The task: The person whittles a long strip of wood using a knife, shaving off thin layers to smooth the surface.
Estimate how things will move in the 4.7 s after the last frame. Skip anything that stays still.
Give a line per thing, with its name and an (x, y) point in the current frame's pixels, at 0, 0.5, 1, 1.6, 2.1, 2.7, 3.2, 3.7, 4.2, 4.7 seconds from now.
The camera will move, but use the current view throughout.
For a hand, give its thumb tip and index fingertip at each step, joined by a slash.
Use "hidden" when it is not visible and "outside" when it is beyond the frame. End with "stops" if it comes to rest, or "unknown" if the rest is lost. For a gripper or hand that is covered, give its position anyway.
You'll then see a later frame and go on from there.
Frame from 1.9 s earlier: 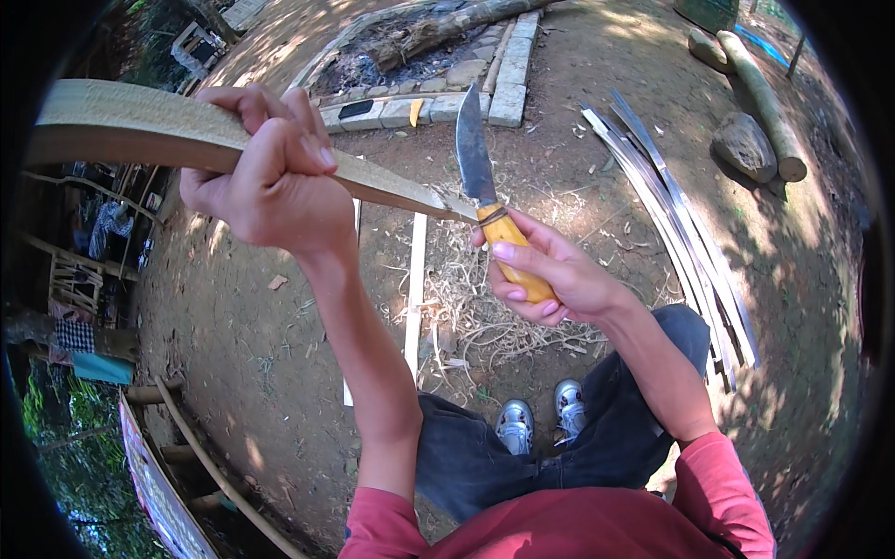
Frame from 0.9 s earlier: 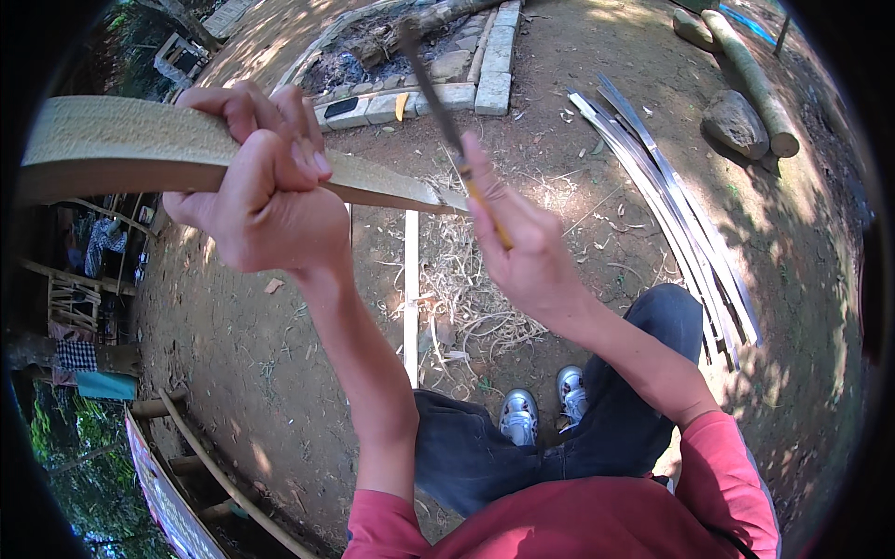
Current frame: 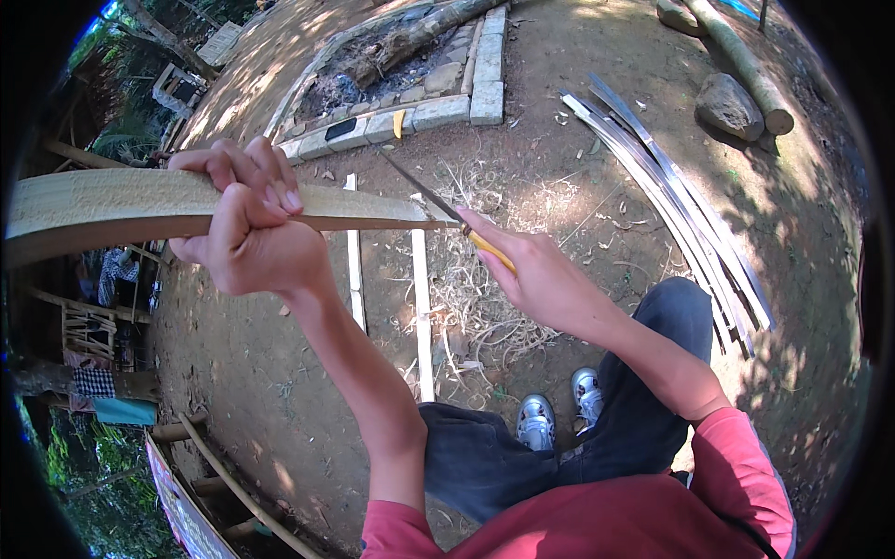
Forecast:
long bamboo strip: (385, 212) (380, 216) (377, 220) (392, 220) (392, 220) (354, 267) (391, 253) (351, 262) (315, 290) (370, 231)
yellow-handled knife: (460, 222) (458, 213) (457, 172) (459, 147) (463, 221) (492, 201) (477, 255) (486, 259) (497, 259) (495, 246)
left hand: (252, 185)/(250, 224) (259, 169)/(266, 202) (260, 180)/(257, 211) (271, 204)/(259, 219) (281, 197)/(265, 231) (159, 282)/(154, 294) (127, 228)/(151, 216) (151, 313)/(136, 287) (158, 337)/(150, 327) (137, 211)/(184, 172)
right hand: (486, 254)/(469, 203) (483, 252)/(462, 192) (468, 235)/(455, 164) (470, 225)/(456, 151) (490, 254)/(476, 202) (503, 238)/(496, 176) (494, 284)/(482, 233) (510, 291)/(491, 239) (514, 289)/(508, 243) (506, 276)/(504, 235)

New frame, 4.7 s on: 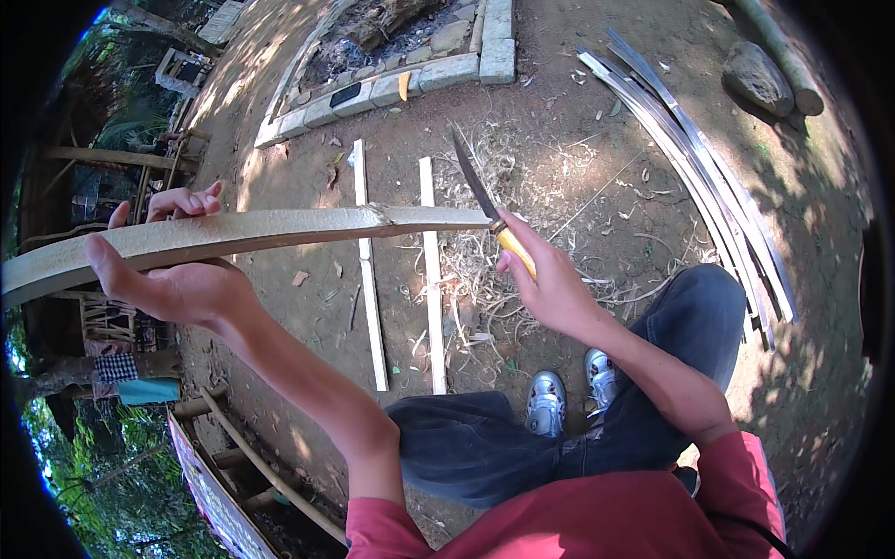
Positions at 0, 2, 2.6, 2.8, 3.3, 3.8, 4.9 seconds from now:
long bamboo strip: (338, 224) (352, 261) (342, 245) (347, 244) (343, 249) (361, 244) (369, 247)
yellow-handled knife: (495, 222) (457, 230) (470, 226) (464, 194) (441, 232) (448, 206) (441, 213)
left hand: (92, 254)/(139, 194) (161, 222)/(181, 228) (152, 231)/(173, 253) (161, 228)/(172, 235) (169, 231)/(170, 230) (182, 235)/(174, 213) (179, 226)/(179, 250)
right hand: (508, 257)/(505, 210) (487, 265)/(464, 214) (497, 263)/(479, 204) (479, 268)/(459, 202) (472, 274)/(453, 203) (483, 268)/(461, 198) (482, 278)/(463, 204)

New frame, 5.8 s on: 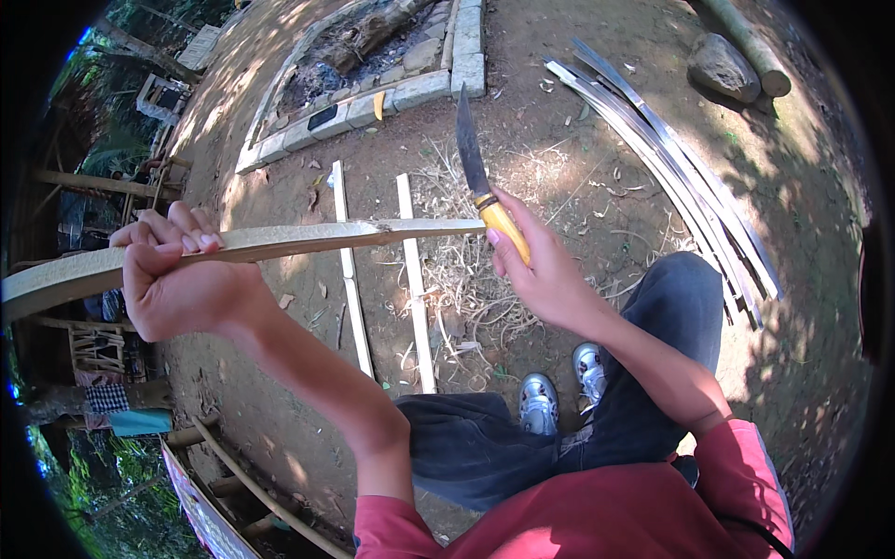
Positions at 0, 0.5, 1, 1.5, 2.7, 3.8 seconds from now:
yellow-handled knife: (482, 196) (463, 242) (452, 229) (429, 224) (442, 241) (452, 244)
left hand: (161, 234)/(160, 262) (162, 269)/(158, 287) (161, 258)/(159, 273) (165, 263)/(159, 276) (170, 267)/(158, 261) (174, 255)/(159, 236)
right hand: (495, 237)/(495, 196) (484, 274)/(476, 233) (461, 284)/(444, 223) (456, 272)/(436, 212) (460, 269)/(445, 222) (477, 278)/(465, 235)

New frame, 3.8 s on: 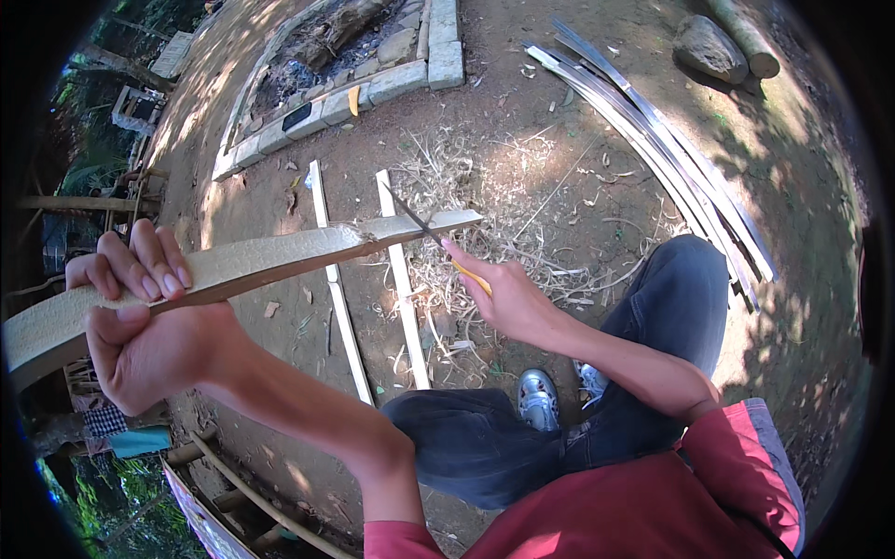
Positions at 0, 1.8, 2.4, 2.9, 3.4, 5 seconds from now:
long bamboo strip: (317, 249) (341, 238) (358, 233) (356, 234) (340, 246) (319, 238)
yellow-handled knife: (442, 246) (436, 246) (463, 237) (458, 208) (447, 231) (447, 241)
left hand: (133, 304)/(117, 280) (126, 295)/(105, 264) (132, 307)/(106, 263) (132, 300)/(107, 263) (130, 299)/(106, 270) (101, 276)/(99, 271)
right hand: (470, 281)/(455, 235) (463, 280)/(459, 236) (476, 270)/(467, 234) (471, 251)/(473, 209) (472, 258)/(465, 225) (472, 263)/(468, 243)

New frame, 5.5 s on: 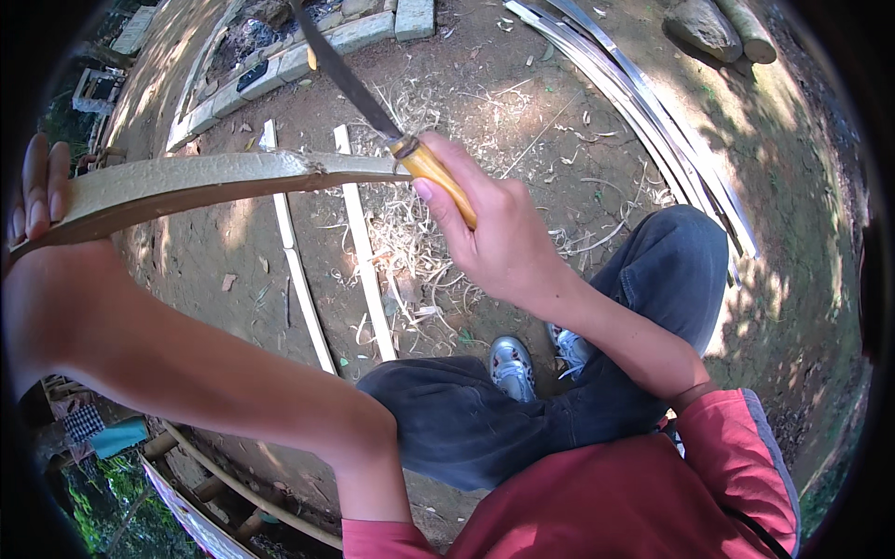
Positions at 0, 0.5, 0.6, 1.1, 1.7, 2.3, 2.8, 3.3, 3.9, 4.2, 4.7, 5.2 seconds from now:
long bamboo strip: (259, 185) (269, 169) (257, 178) (257, 176) (240, 190) (273, 167) (262, 175) (254, 177) (250, 179) (231, 191) (244, 172) (234, 188)
yellow-handled knife: (399, 141) (426, 189) (414, 185) (419, 191) (416, 193) (433, 189) (417, 166) (422, 191) (434, 194) (414, 188) (433, 186) (416, 126)
right hand: (428, 199)/(426, 157) (449, 217)/(454, 202) (435, 210)/(436, 198) (444, 217)/(445, 198) (436, 212)/(436, 197) (450, 222)/(461, 206) (433, 193)/(436, 200) (439, 214)/(448, 201) (449, 221)/(462, 211) (438, 208)/(441, 226) (448, 210)/(460, 204) (442, 162)/(439, 144)

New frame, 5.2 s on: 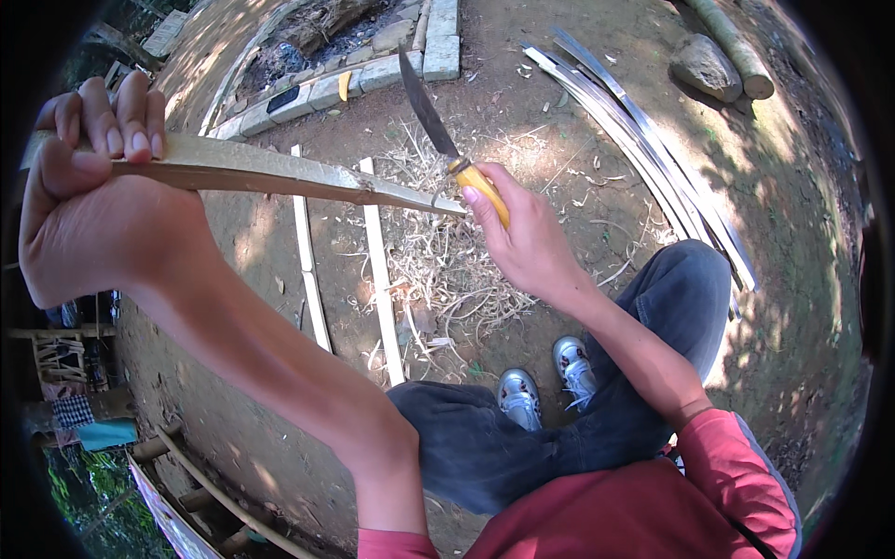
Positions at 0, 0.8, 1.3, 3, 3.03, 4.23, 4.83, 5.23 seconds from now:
long bamboo strip: (317, 180) (355, 161) (343, 170) (323, 142) (330, 139) (271, 249) (281, 267) (282, 262)
yellow-handled knife: (454, 159) (464, 218) (454, 217) (467, 183) (471, 188) (449, 233) (472, 239) (483, 245)
left hand: (87, 163)/(74, 139) (110, 135)/(91, 115) (96, 162)/(80, 134) outside outside (35, 297)/(31, 293) unknown
right hand: (476, 193)/(473, 178) (478, 247)/(478, 225) (475, 241)/(474, 225) (476, 220)/(474, 186) (472, 231)/(470, 198) (467, 264)/(463, 237) (484, 258)/(482, 234) (498, 263)/(494, 242)

